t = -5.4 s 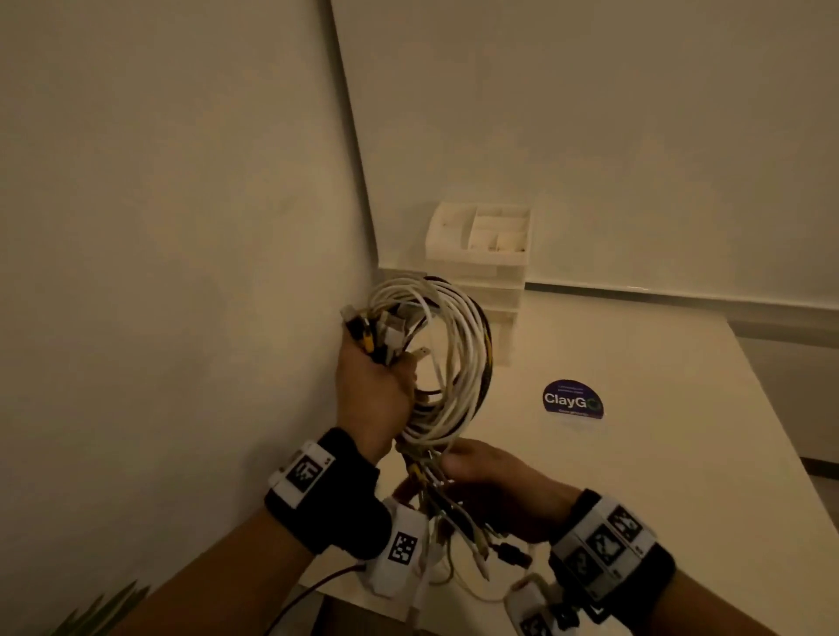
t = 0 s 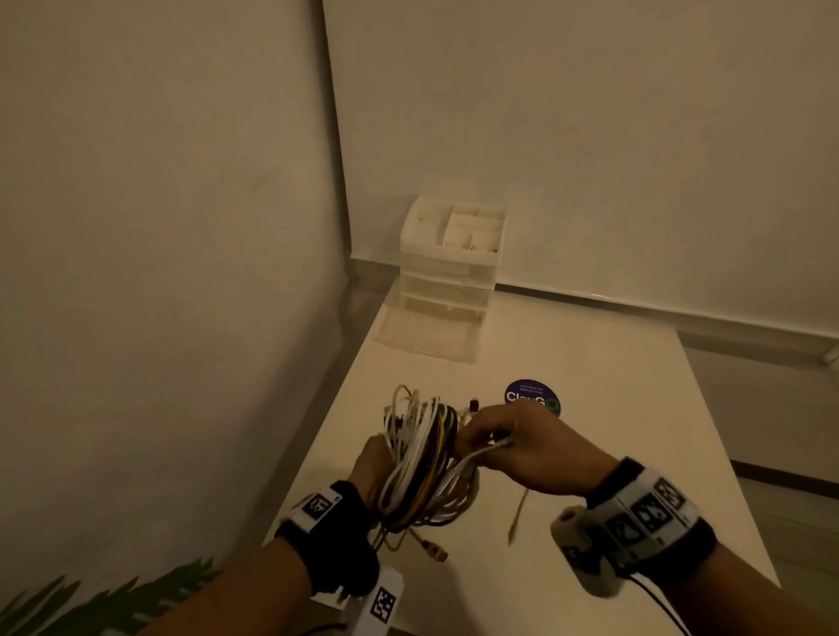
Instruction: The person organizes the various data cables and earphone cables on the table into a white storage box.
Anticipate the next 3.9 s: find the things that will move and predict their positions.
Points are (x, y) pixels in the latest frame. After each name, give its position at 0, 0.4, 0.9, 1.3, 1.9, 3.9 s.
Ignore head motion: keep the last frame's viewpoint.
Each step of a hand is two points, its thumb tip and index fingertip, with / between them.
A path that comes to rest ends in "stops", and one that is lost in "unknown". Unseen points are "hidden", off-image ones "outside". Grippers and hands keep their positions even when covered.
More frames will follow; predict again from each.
coiled bundle of white, black and yellow cables: (426, 462) (435, 464) (445, 466) (454, 468) (455, 435) (439, 333)

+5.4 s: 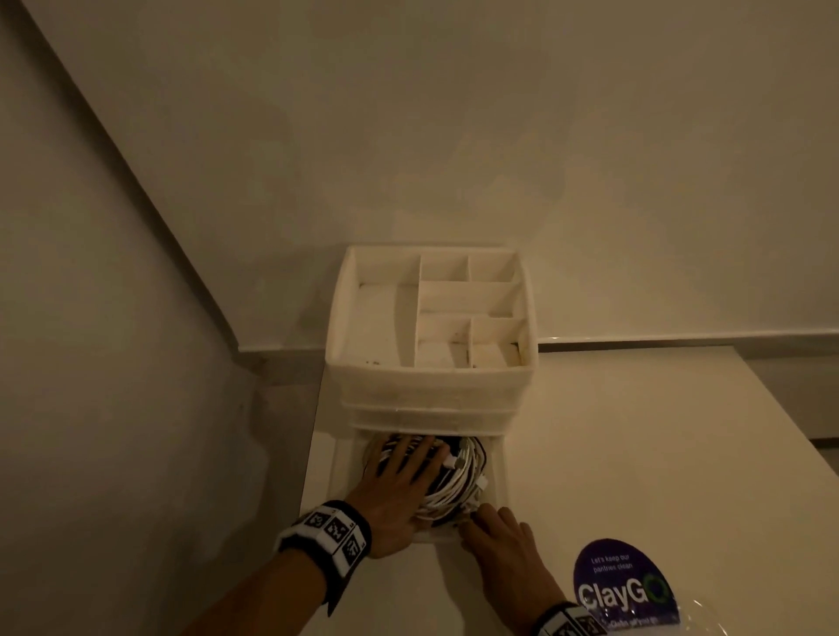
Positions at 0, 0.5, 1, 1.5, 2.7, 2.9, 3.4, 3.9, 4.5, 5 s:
coiled bundle of white, black and yellow cables: (437, 477) (431, 482) (415, 474) (416, 471) (416, 453) (416, 453) (416, 453) (416, 453) hidden hidden
translucent plastic drawer: (419, 488) (419, 488) (419, 488) (419, 488) (432, 485) (437, 489) (431, 472) (435, 462) (430, 450) (428, 440)
left hand: (435, 519)/(442, 447) (396, 458)/(398, 438) (403, 452)/(365, 410) (400, 441)/(356, 414) (380, 533)/(352, 420) (383, 537)/(351, 417) (387, 503)/(363, 423) (383, 488)/(357, 432) (383, 449)/(357, 444) (382, 436)/(359, 435)
right hand: (472, 583)/(464, 557) (505, 514)/(500, 493) (450, 429)/(501, 420) (446, 433)/(501, 423) (502, 527)/(505, 411) (501, 540)/(505, 409) (495, 497)/(504, 411) (489, 479)/(501, 408) (485, 442)/(503, 420) (485, 432)/(501, 417)

